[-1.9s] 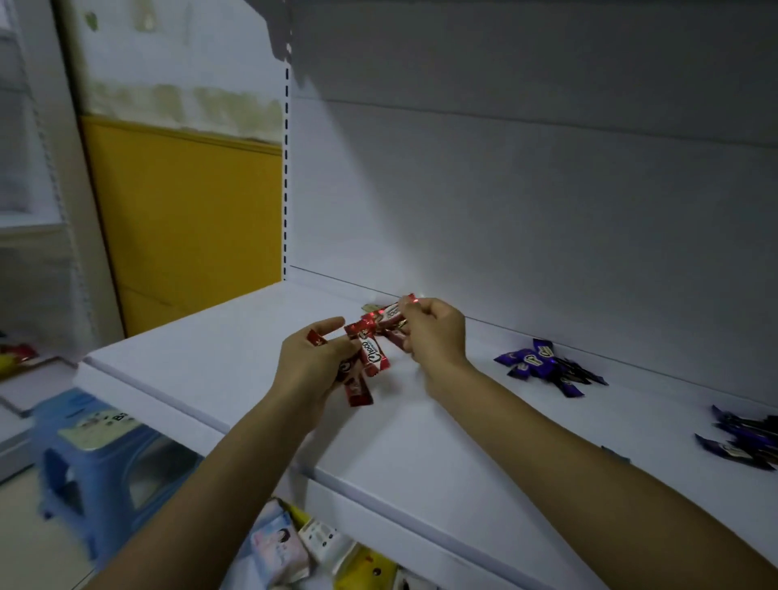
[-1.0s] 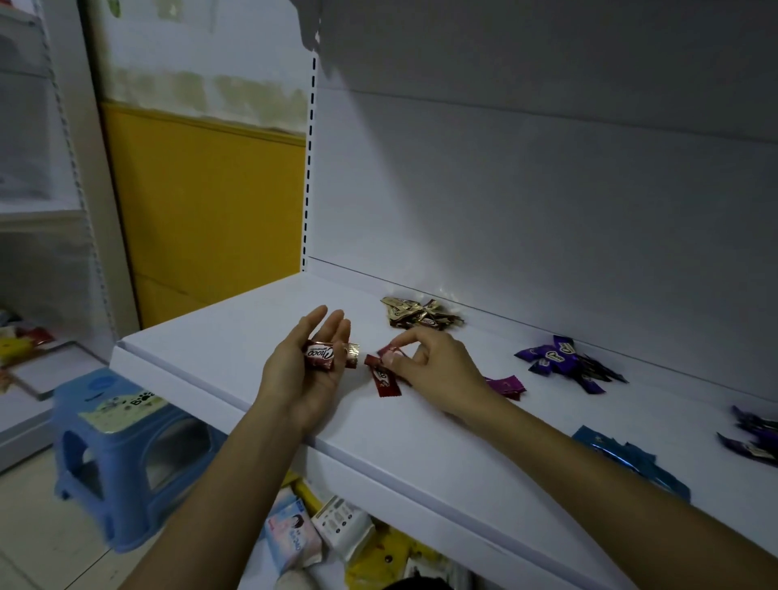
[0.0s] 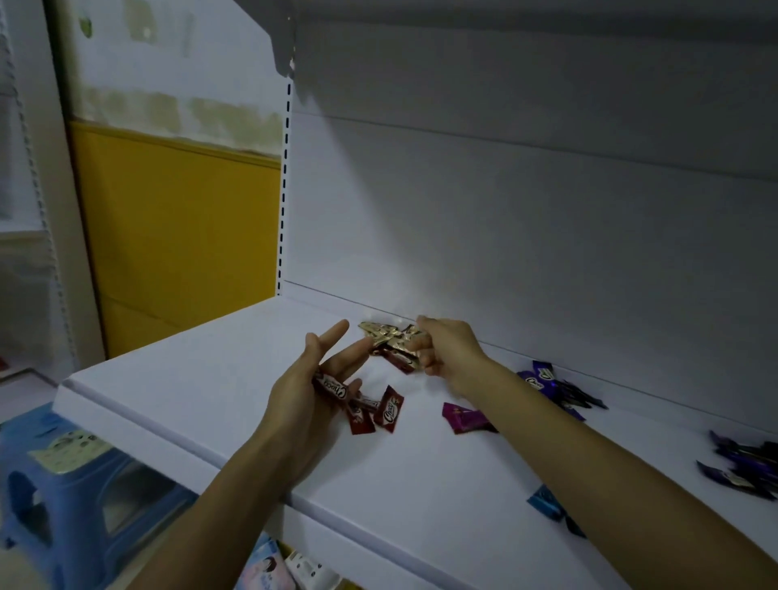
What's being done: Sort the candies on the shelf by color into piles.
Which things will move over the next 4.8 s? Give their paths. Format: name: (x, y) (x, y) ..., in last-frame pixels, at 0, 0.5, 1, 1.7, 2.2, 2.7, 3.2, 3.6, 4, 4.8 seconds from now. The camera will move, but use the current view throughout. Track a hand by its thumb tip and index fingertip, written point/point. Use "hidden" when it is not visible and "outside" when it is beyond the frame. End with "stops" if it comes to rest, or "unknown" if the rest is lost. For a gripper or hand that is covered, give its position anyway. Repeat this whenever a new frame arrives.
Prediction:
red Choco candy: (337, 391) (356, 401) hidden hidden hidden hidden hidden hidden hidden hidden
left hand: (316, 333)/(355, 323) (338, 341)/(327, 311) (388, 422)/(383, 364) outside/(774, 441) outside outside outside outside outside outside
right hand: (417, 318)/(410, 327) (380, 372)/(384, 376) (360, 409)/(360, 407) (759, 473)/(753, 451) outside outside outside outside outside outside

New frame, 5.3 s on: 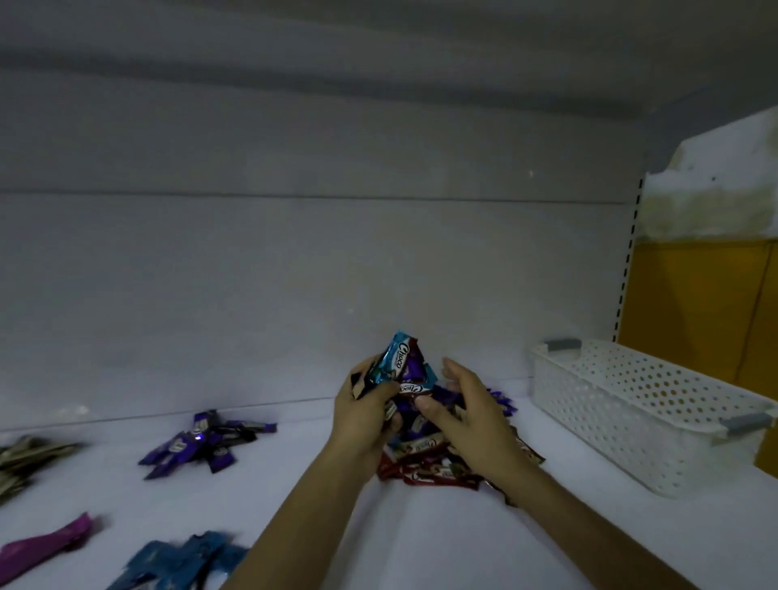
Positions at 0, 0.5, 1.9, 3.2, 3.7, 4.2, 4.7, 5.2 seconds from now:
handful of mixed candies: (396, 375) (102, 394) outside (1, 546) (17, 546) (13, 534) outside (2, 551)
purple Choco candy: hidden hidden (164, 427) (117, 472) (117, 472) hidden hidden hidden
blue Choco candy: hidden hidden hidden (115, 437) (152, 546) stops
gold Choco candy: (360, 382) hidden outside outside outside outside outside outside
blue Choco candy: (395, 356) (87, 373) outside (10, 513) (27, 516) (1, 515) outside (87, 473)
blue Choco candy: hidden hidden (38, 543) (47, 564) (53, 572) (41, 559) (7, 540) (49, 560)
left hand: (401, 386)/(392, 359) (99, 421)/(95, 402) (3, 547)/outside (5, 553)/outside (29, 551)/(18, 516) outside outside (11, 548)/(10, 525)
right hand: (419, 397)/(438, 355) (159, 387)/(147, 401) (156, 435)/(169, 444) (144, 420)/(131, 418) (27, 439)/(48, 430) outside outside (116, 438)/(120, 439)

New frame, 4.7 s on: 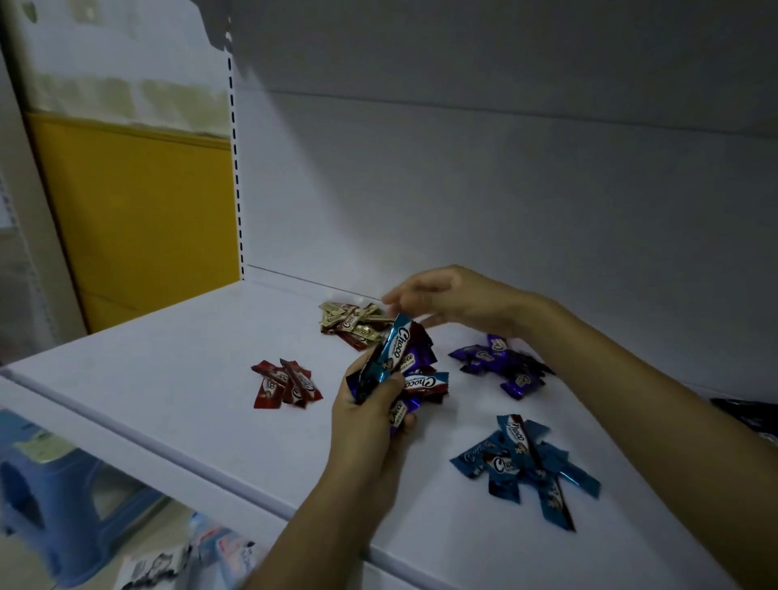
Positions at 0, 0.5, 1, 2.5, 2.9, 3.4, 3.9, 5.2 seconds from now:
handful of mixed candies: (399, 367) (423, 388) (421, 387) (427, 393) (427, 396) (427, 403) (423, 397) (418, 406)
blue Choco candy: (394, 346) (486, 357) (535, 409) (527, 444) (527, 444) (527, 444) (527, 444) hidden
purple Choco candy: hidden hidden (452, 360) (464, 358) (533, 362) hidden hidden hidden
purple Choco candy: hidden (445, 380) (442, 380) (443, 378) (443, 379) (476, 352) (482, 362) hidden
blue Choco candy: (424, 382) (458, 411) (454, 409) (456, 408) (455, 407) (456, 414) (454, 411) (537, 439)
dark purple Choco candy: hidden hidden hidden hidden hidden (438, 373) (429, 367) (472, 361)
left hand: (401, 372)/(388, 348) (438, 390)/(431, 372) (433, 389)/(425, 369) (435, 390)/(434, 355) (433, 388)/(434, 356) (437, 392)/(436, 357) (436, 389)/(421, 360) (438, 398)/(435, 379)
right hand: (392, 296)/(380, 302) (505, 337)/(493, 338) (543, 388)/(541, 399) (485, 350)/(480, 357) (547, 356)/(551, 342) (492, 360)/(485, 357) (498, 350)/(483, 346) (487, 359)/(480, 363)

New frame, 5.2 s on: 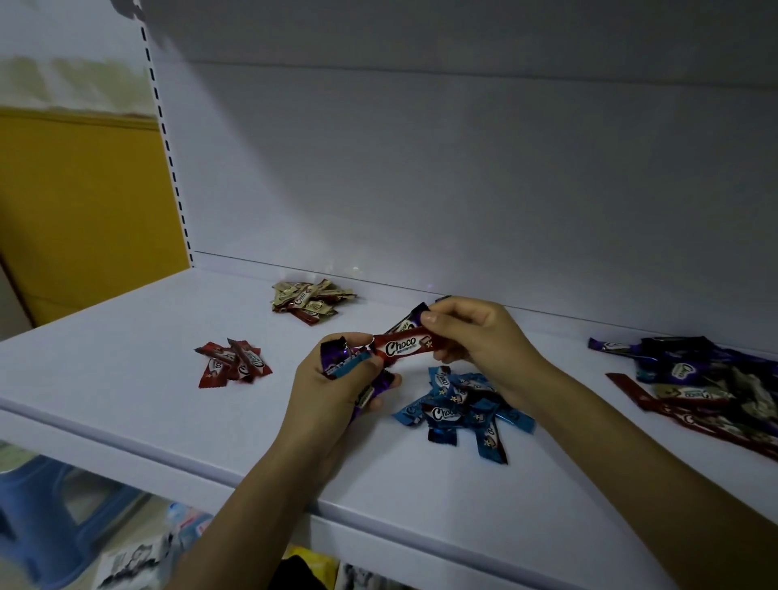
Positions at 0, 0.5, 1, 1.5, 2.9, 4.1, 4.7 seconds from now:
handful of mixed candies: (357, 367) (357, 366) (353, 366) (216, 371) (374, 389) (381, 367) hidden
dark purple Choco candy: (410, 321) (408, 321) (454, 324) hidden hidden hidden hidden
red Choco candy: (406, 346) (401, 345) (395, 333) (329, 293) (235, 350) stops
blue Choco candy: (348, 364) (344, 363) (338, 360) (214, 362) (493, 363) (516, 393) (516, 393)
purple Choco candy: hidden hidden hidden hidden (379, 389) (378, 363) (492, 309)
left hand: (376, 358)/(373, 340) (378, 350)/(375, 342) (371, 343)/(367, 343) (235, 333)/(249, 336) (392, 365)/(389, 342) (403, 352)/(401, 335) (391, 336)/(425, 343)
right hand: (421, 317)/(414, 321) (415, 315)/(410, 321) (473, 293)/(466, 302) (348, 296)/(341, 290) (503, 334)/(491, 326) (473, 303)/(469, 298) (502, 303)/(497, 305)

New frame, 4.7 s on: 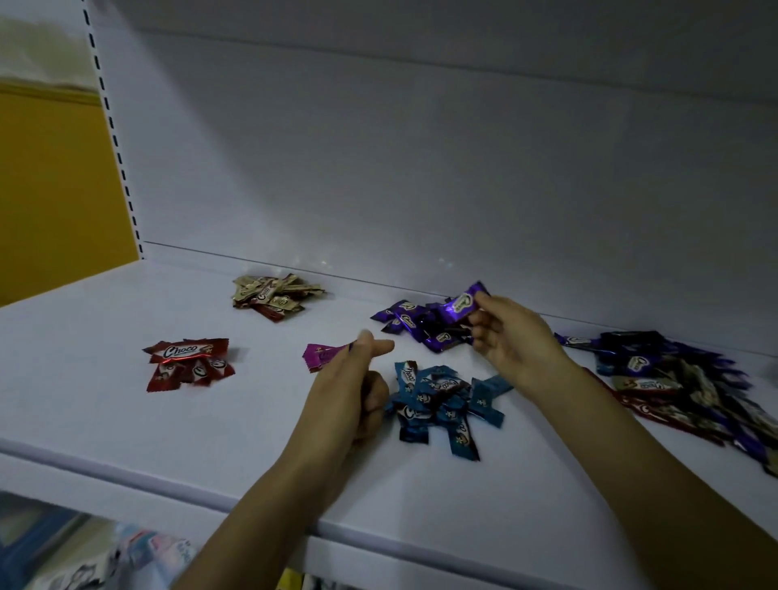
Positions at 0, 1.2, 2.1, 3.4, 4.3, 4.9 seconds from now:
purple Choco candy: (463, 304) (447, 353) stops
handful of mixed candies: hidden hidden (672, 394) (712, 391) (714, 396) (633, 352)
left hand: (361, 333)/(396, 340) (469, 423)/(434, 347) (652, 434)/(626, 363) (720, 435)/(705, 372) (724, 429)/(708, 383) (636, 341)/(626, 328)
right hand: (473, 298)/(468, 301) (466, 313)/(463, 304) (667, 363)/(655, 352) (744, 390)/(728, 370) (768, 369)/(742, 373) (670, 372)/(666, 381)

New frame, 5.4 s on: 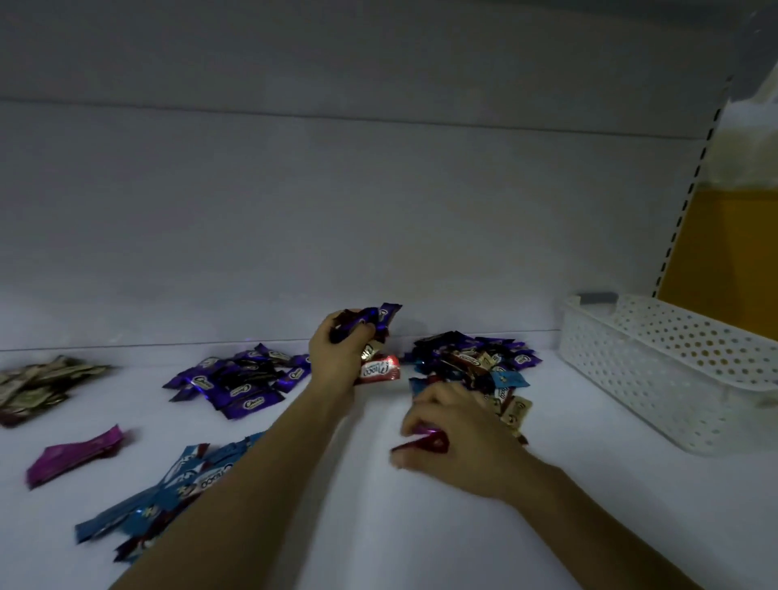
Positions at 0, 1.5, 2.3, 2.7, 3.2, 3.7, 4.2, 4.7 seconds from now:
handful of mixed candies: (370, 341) outside outside outside outside outside outside outside
blue Choco candy: hidden (266, 362) (169, 473) hidden hidden hidden hidden hidden
magenta candy: hidden hidden hidden hidden (156, 359) (78, 449) (46, 454) (46, 454)
gold Choco candy: hidden hidden hidden hidden (12, 438) outside (35, 410) (4, 320)
left hand: (372, 331)/(368, 317) outside/(36, 429) (5, 477)/(55, 420) outside/(46, 425) outside/(26, 438) outside outside/(6, 435) outside
right hand: (389, 460)/(399, 432) (287, 356)/(297, 351) (137, 419)/(138, 416) (48, 412)/(7, 415) (176, 345)/(173, 348) (78, 429)/(93, 424) (64, 403)/(44, 400) (38, 341)/(48, 340)

